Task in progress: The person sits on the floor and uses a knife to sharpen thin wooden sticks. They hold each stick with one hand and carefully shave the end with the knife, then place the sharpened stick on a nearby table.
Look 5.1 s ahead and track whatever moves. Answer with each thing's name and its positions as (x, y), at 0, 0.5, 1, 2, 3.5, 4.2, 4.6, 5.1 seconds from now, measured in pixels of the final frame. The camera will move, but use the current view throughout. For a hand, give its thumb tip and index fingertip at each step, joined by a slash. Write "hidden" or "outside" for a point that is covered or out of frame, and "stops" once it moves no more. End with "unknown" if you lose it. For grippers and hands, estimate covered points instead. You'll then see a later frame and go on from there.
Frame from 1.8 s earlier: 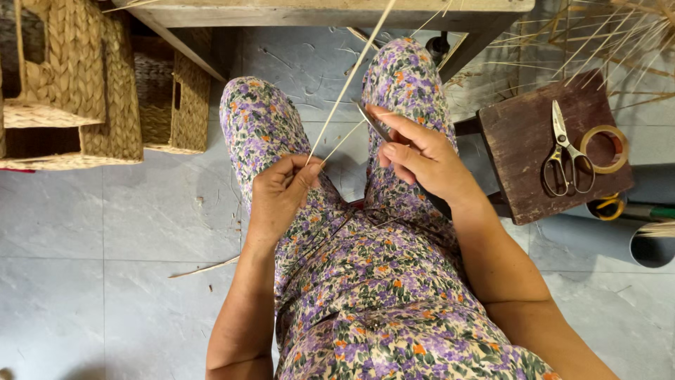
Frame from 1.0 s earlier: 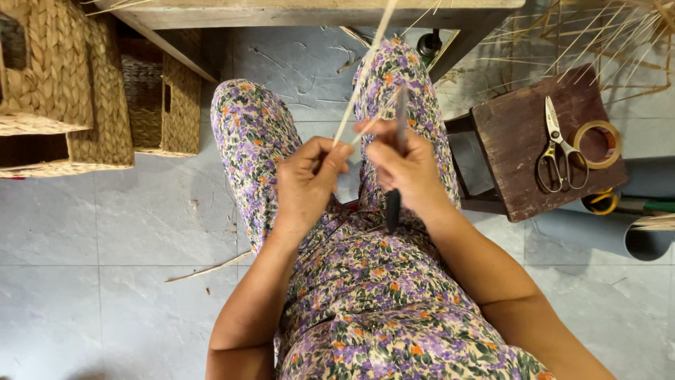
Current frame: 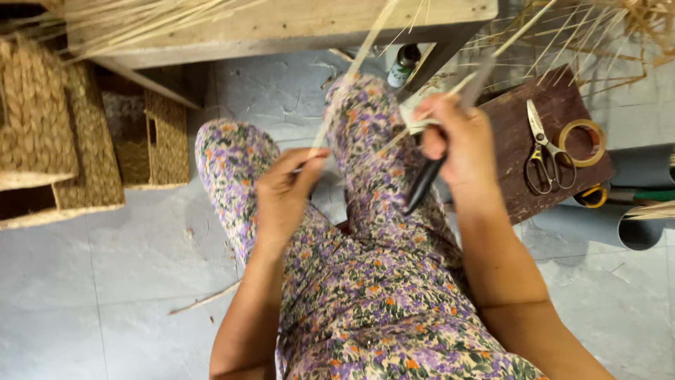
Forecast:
black-handled knife: (448, 137) (534, 130) (512, 189) (359, 254) (320, 271) (298, 289) (288, 297) (314, 297)
long thin wooden stick: (343, 95) (263, 86) (300, 109) (325, 142) (312, 162) (328, 166) (336, 158) (346, 149)
thin wooden strip: (469, 78) (508, 123) (500, 105) (504, 134) stops
left hand: (318, 161)/(322, 150) (266, 175)/(273, 163) (293, 175)/(296, 161) (291, 208)/(299, 203) (261, 232)/(258, 220) (277, 210)/(262, 210) (298, 215)/(276, 207) (312, 207)/(295, 205)
right hand: (443, 102)/(428, 108) (504, 126)/(498, 125) (513, 130)/(496, 124) (369, 144)/(352, 104) (340, 175)/(312, 153) (335, 239)/(301, 191) (307, 288)/(272, 226) (330, 256)/(287, 211)

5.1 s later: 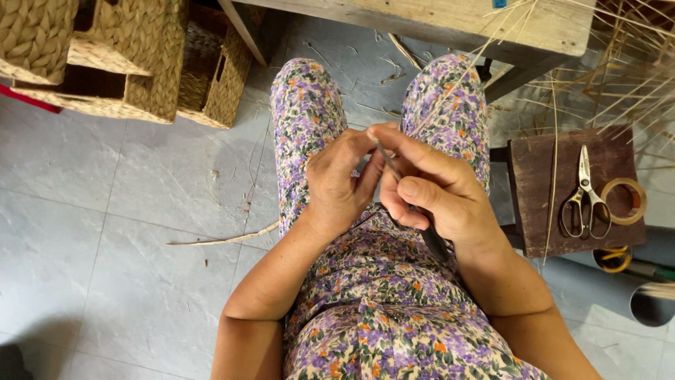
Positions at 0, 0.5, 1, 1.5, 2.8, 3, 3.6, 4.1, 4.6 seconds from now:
black-handled knife: (406, 192) (531, 186) (626, 182) (573, 160) (573, 160) (573, 160) (573, 160) (573, 160) (593, 192)
metal scissors: (584, 194) (584, 194) (584, 194) (587, 188) (501, 172) (503, 175) (645, 171) (610, 207) (594, 216)
long thin wooden stick: (443, 100) (424, 80) (404, 83) (341, 55) (478, 58) (473, 63) (468, 83) (464, 100) (432, 105)
left hand: (384, 150)/(377, 137) (340, 141)/(346, 137) (334, 158)/(328, 145) (192, 155)/(191, 148) (427, 160)/(427, 148) (426, 159)/(425, 148) (388, 165)/(387, 157) (369, 195)/(353, 183) (354, 198)/(344, 197)
right hand: (406, 183)/(376, 134) (451, 168)/(449, 138) (540, 172)/(555, 155) (586, 207)/(603, 194) (472, 230)/(488, 151) (477, 220)/(497, 152) (603, 172)/(628, 171) (590, 210)/(598, 196) (554, 189)/(558, 186)

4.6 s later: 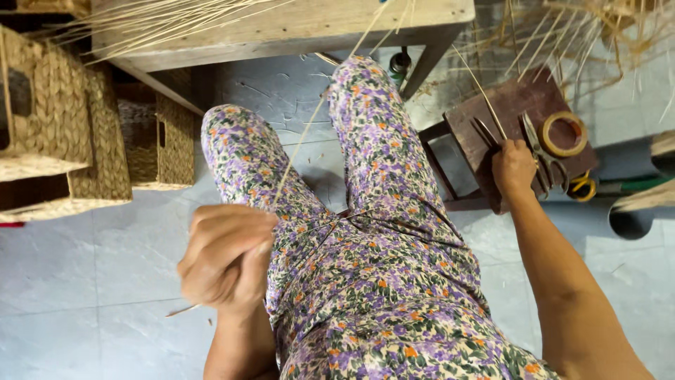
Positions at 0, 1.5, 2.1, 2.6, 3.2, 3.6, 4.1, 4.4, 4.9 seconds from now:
black-handled knife: (495, 147) (322, 212) (316, 215) (318, 215) (316, 216) (312, 219) (305, 226) (251, 250) (122, 345)
long thin wooden stick: (311, 121) (299, 110) (297, 110) (298, 109) (298, 109) (297, 104) (305, 94) (294, 90) (271, 112)
left hand: (271, 228)/(260, 231) (325, 172)/(313, 164) (329, 171)/(312, 164) (329, 169)/(313, 163) (328, 168)/(313, 163) (323, 170)/(311, 162) (321, 176)/(312, 164) (319, 168)/(307, 160) (298, 169)/(285, 163)
right hand: (500, 143)/(502, 140) (366, 204)/(337, 157) (366, 205)/(340, 155) (367, 206)/(341, 156) (365, 207)/(341, 154) (367, 208)/(341, 152) (365, 206)/(339, 155) (369, 200)/(345, 145) (419, 118)/(389, 106)

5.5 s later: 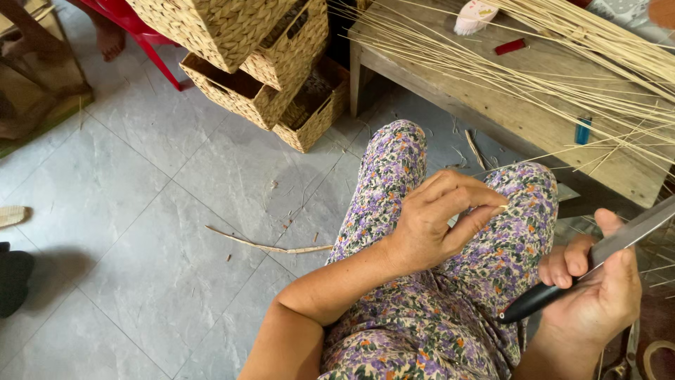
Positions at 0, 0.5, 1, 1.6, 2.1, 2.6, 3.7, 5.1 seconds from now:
black-handled knife: (596, 256) (564, 259) (498, 252) (498, 256) (498, 254) (499, 252) (497, 250) (447, 228)
long thin wooden stick: (527, 161) (524, 159) (533, 164) (526, 165) (521, 164) (522, 163) (520, 165) (497, 168)
left hand: (497, 211)/(501, 201) (491, 208)/(493, 198) (484, 216)/(483, 209) (484, 216)/(486, 210) (485, 217)/(487, 210) (484, 216)/(489, 209) (480, 213)/(480, 207) (426, 210)/(416, 201)
right hand: (634, 254)/(601, 227) (597, 250)/(562, 222) (517, 252)/(498, 210) (514, 261)/(499, 219) (513, 261)/(502, 219) (513, 258)/(500, 220) (516, 248)/(499, 214) (444, 223)/(444, 195)

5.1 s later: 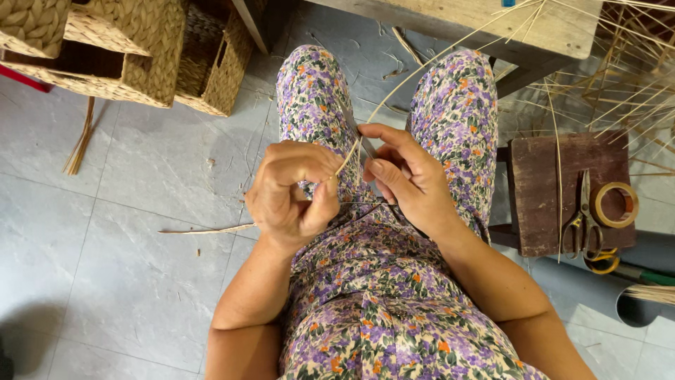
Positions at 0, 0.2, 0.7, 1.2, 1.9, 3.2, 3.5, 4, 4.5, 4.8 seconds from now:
black-handled knife: (378, 167) (372, 160) (416, 123) (394, 126) (441, 135) (435, 141) (430, 139) (458, 136) (433, 140) (500, 131)
long thin wooden stick: (406, 81) (400, 87) (400, 107) (387, 109) (388, 126) (393, 128) (396, 128) (370, 139) (394, 128) (366, 138)
left hand: (336, 165)/(319, 161) (357, 199)/(335, 153) (259, 229)/(264, 216) (309, 182)/(297, 144) (292, 173)/(307, 161) (340, 177)/(343, 150) (377, 146)/(387, 132) (326, 171)/(332, 149) (374, 145)/(386, 128) (334, 158)/(345, 145)
right hand: (372, 164)/(365, 130) (366, 170)/(364, 134) (407, 123)/(427, 92) (386, 135)/(395, 110) (434, 119)/(442, 92) (425, 129)/(438, 97) (421, 133)/(433, 100) (451, 116)/(466, 87) (427, 133)/(437, 101) (506, 102)/(517, 77)

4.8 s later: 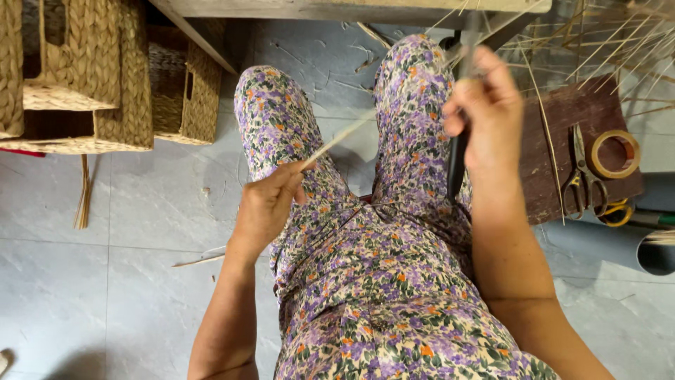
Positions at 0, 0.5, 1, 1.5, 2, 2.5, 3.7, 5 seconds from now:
black-handled knife: (463, 111) (389, 140) (409, 138) (423, 131) (416, 141) (523, 130) (530, 154) (530, 154)
metal scissors: (581, 172) (581, 172) (581, 172) (581, 172) (581, 172) (581, 172) (517, 172) (578, 163)
long thin wooden stick: (327, 148) (355, 140) (366, 144) (369, 140) (363, 123) (344, 79) (360, 118) (414, 134)
left hand: (300, 174)/(309, 159) (343, 162)/(353, 150) (357, 160)/(363, 147) (362, 156)/(366, 140) (357, 156)/(362, 160) (343, 146)/(347, 145) (367, 154)/(361, 149) (402, 170)/(399, 164)
right hand: (459, 82)/(466, 54) (379, 142)/(371, 114) (380, 138)/(386, 107) (388, 122)/(397, 87) (382, 130)/(384, 137) (506, 111)/(521, 95) (515, 198)/(518, 167) (437, 173)/(431, 147)

